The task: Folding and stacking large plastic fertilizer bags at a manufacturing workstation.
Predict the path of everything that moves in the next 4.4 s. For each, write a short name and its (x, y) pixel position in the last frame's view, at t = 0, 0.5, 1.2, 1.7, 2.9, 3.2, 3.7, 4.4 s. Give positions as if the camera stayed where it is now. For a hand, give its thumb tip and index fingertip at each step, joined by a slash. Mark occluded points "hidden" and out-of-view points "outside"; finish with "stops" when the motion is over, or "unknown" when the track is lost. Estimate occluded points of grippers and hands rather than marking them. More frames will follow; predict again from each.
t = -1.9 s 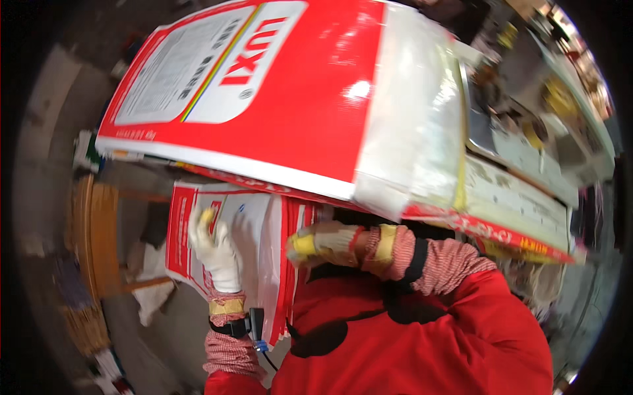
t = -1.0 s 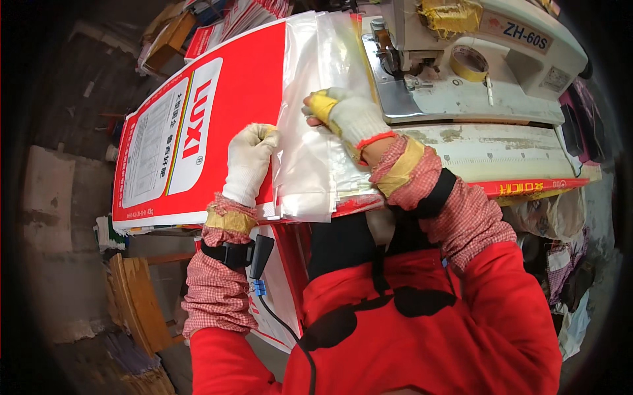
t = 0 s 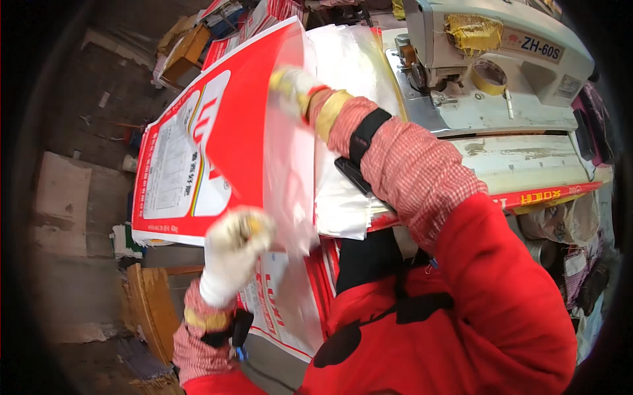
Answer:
red and white LUXI fertilizer bag with clear liner: (232, 148) (241, 205) (260, 210) (265, 190) (270, 215) (263, 217) (280, 254) (342, 243)
left hand: (253, 250)/(251, 239) (272, 142)/(285, 111) (287, 58)/(287, 54) outside outside outside (314, 9)/(310, 3) (361, 77)/(368, 73)
right hand: (253, 114)/(257, 115) (252, 104)/(266, 83) (262, 164)/(262, 163) (450, 241)/(451, 248) (353, 202)/(353, 202) (328, 138)/(336, 144) (367, 188)/(368, 170) (468, 220)/(457, 203)

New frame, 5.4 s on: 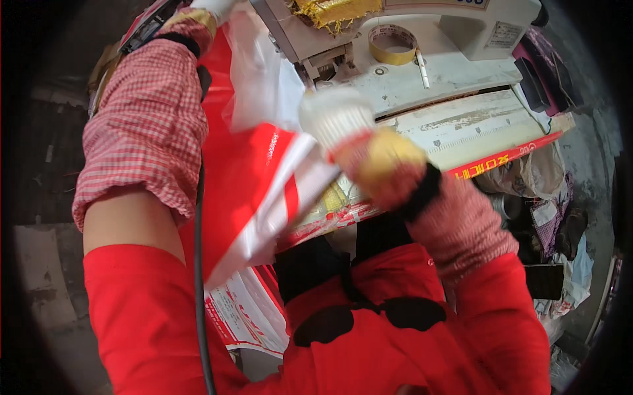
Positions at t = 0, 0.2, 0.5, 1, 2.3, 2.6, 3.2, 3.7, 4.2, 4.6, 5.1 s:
red and white LUXI fertilizer bag with clear liner: (242, 188) (210, 166) (201, 170) (200, 120) (196, 111) (174, 107) (173, 108) (178, 100) (173, 75) (145, 87) (143, 223)
left hand: outside (240, 13)/(242, 11) (344, 154)/(359, 113) (317, 327)/(259, 274) (296, 275)/(296, 271) (286, 274)/(293, 260) (352, 281)/(345, 266) (307, 289)/(312, 287) (312, 130)/(308, 120) (218, 176)/(218, 177) (142, 348)/(133, 335)
right hand: (366, 181)/(350, 167) (288, 108)/(309, 99) (320, 92)/(318, 92) (307, 107)/(303, 104) (334, 110)/(348, 118) (340, 103)/(346, 121) (332, 111)/(327, 119) (327, 145)/(330, 139) (321, 101)/(307, 100) (283, 133)/(272, 97) (179, 355)/(177, 353)

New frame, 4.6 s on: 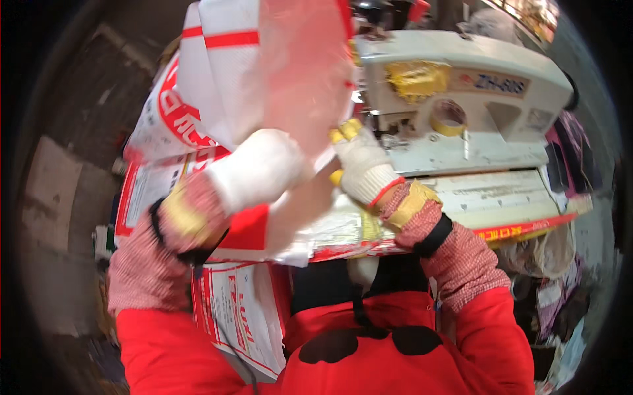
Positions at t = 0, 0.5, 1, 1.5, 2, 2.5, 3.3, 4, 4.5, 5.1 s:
red and white LUXI fertilizer bag with clear liner: (237, 84) (190, 199) (223, 201) (230, 218) (223, 273) (234, 317) (256, 314) stops
red and white LUXI fertilizer bag with clear liner: (237, 225) (237, 225) (237, 225) (237, 225) (237, 225) (237, 225) (237, 225) (227, 166) (218, 165) (205, 194)
left hand: (287, 178)/(287, 179) (139, 293)/(135, 279) (170, 291)/(177, 278) (166, 309)/(177, 302) (229, 368)/(232, 358) (279, 374)/(285, 374) (220, 314)/(206, 309) (268, 182)/(265, 178) (199, 174)/(198, 179) (210, 337)/(215, 333)
right hand: (342, 166)/(342, 135) (186, 306)/(182, 306) (352, 97)/(354, 94) (381, 177)/(386, 169) (304, 193)/(291, 203) (262, 253)/(264, 259) (259, 266)/(262, 268) (289, 162)/(295, 150) (295, 183)/(301, 178) (267, 110)/(270, 96)

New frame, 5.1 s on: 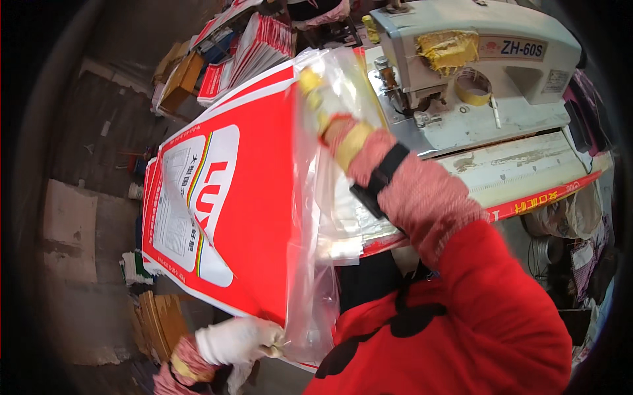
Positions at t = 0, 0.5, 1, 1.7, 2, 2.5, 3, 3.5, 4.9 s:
red and white LUXI fertilizer bag with clear liner: (242, 197) (258, 217) (240, 192) (268, 201) (270, 206) (326, 235) (319, 229) (287, 165) (277, 121)
left hand: (271, 352)/(276, 348) (327, 121)/(332, 114) outside outside outside (396, 83)/(404, 77) (390, 104)/(395, 102) (346, 25)/(351, 14) (432, 319)/(429, 304)
right hand: (295, 96)/(295, 80) (282, 173)/(276, 159) (298, 277)/(289, 271) (423, 214)/(425, 182) (409, 220)/(408, 207) (463, 288)/(470, 258) (475, 290)/(470, 265) (423, 133)/(419, 125) (454, 169)/(457, 169)

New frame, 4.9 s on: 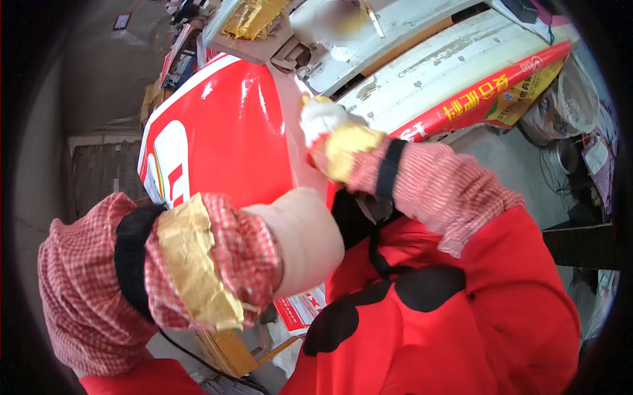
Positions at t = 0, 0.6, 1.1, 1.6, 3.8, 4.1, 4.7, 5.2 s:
red and white LUXI fertilizer bag with clear liner: (228, 143) (193, 126) (207, 110) (184, 110) (238, 288) (288, 311) (296, 292) (281, 295)
left hand: (305, 261)/(300, 247) (249, 269)/(241, 252) (309, 214)/(320, 207) (266, 105)/(265, 104) (302, 325)/(310, 316) (367, 339)/(372, 337) (369, 335)/(370, 336) (306, 321)/(296, 325)
right hand: (333, 113)/(330, 111) (304, 116)/(300, 124) (301, 115)/(295, 120) (275, 110)/(273, 104) (274, 175)/(271, 179) (309, 233)/(320, 236) (313, 230)/(316, 229) (302, 257)/(305, 260)

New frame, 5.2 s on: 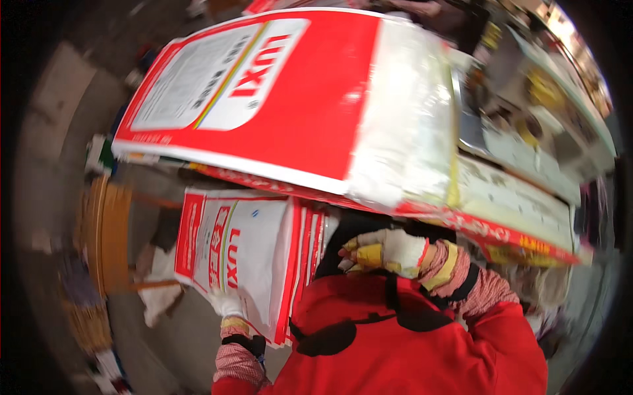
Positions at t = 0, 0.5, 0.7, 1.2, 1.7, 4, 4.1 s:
red and white LUXI fertilizer bag with clear liner: (287, 94) (296, 89) (296, 79) (289, 73) (282, 106) (285, 175) (316, 202)
left hand: (231, 288)/(216, 284) (361, 124)/(356, 113) (365, 112)/(359, 108) (317, 74)/(311, 77) (293, 300)/(299, 295) outside (446, 43)/(443, 40)
right hand: (358, 252)/(346, 252) (443, 122)/(431, 124) (378, 108)/(384, 110) (376, 118)/(374, 116) (381, 80)/(375, 77) (416, 148)/(417, 138) (439, 198)/(434, 185)

